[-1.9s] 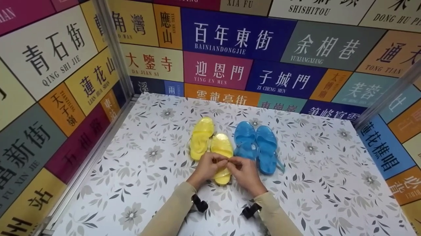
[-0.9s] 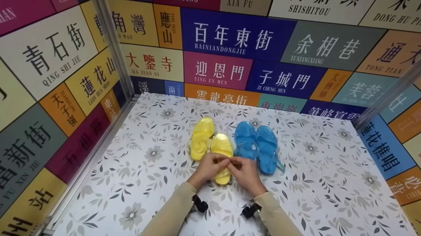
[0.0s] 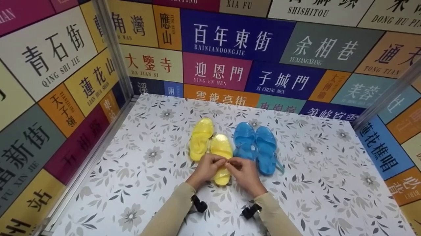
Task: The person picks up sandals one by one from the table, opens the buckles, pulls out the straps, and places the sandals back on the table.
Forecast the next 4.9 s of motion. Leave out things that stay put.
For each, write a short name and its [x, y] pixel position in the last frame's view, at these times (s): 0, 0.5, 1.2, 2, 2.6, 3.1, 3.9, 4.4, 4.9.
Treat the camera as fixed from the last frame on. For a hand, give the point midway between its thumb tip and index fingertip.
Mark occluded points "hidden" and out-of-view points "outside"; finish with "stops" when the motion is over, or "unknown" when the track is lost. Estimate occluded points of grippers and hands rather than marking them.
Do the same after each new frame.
left hand: [231, 157] [234, 157] [232, 158] [230, 157] [230, 153] [233, 150] [216, 166] [222, 175] [221, 171]
right hand: [230, 159] [230, 159] [229, 159] [230, 159] [230, 159] [231, 159] [234, 170] [231, 174] [228, 175]

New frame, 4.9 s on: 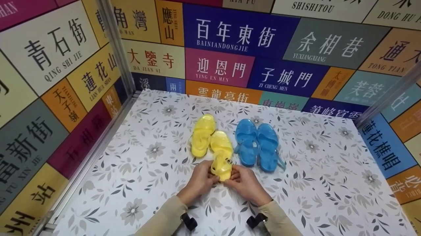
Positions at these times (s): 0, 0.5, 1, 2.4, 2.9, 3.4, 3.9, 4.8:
yellow jelly sandal: [222, 155] [223, 151] [224, 145] [225, 136] stops
left hand: [223, 168] [224, 164] [223, 160] [222, 145] [219, 145] [221, 144] [223, 152] [227, 155]
right hand: [229, 172] [230, 166] [229, 162] [230, 151] [229, 151] [228, 150] [232, 153] [233, 155]

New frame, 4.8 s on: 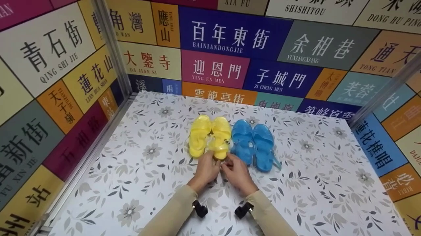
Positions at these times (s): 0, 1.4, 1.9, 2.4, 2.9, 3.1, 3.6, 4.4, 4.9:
left hand: [223, 155] [241, 158] [243, 155] [243, 153] stops
right hand: [229, 155] [253, 159] [252, 159] [251, 160] [251, 161] [251, 160] [251, 159] stops

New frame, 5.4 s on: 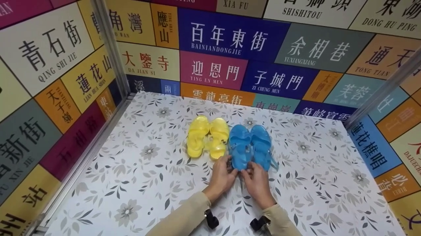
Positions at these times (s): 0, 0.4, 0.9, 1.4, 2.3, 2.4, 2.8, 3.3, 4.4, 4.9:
blue jelly sandal: [239, 147] [239, 152] stops
left hand: [238, 160] [238, 166] [237, 171] [234, 171] [232, 157] [231, 156] [232, 158] [232, 157] [235, 156] [236, 155]
right hand: [249, 164] [249, 170] [246, 174] [248, 173] [232, 153] [231, 154] [235, 157] stops

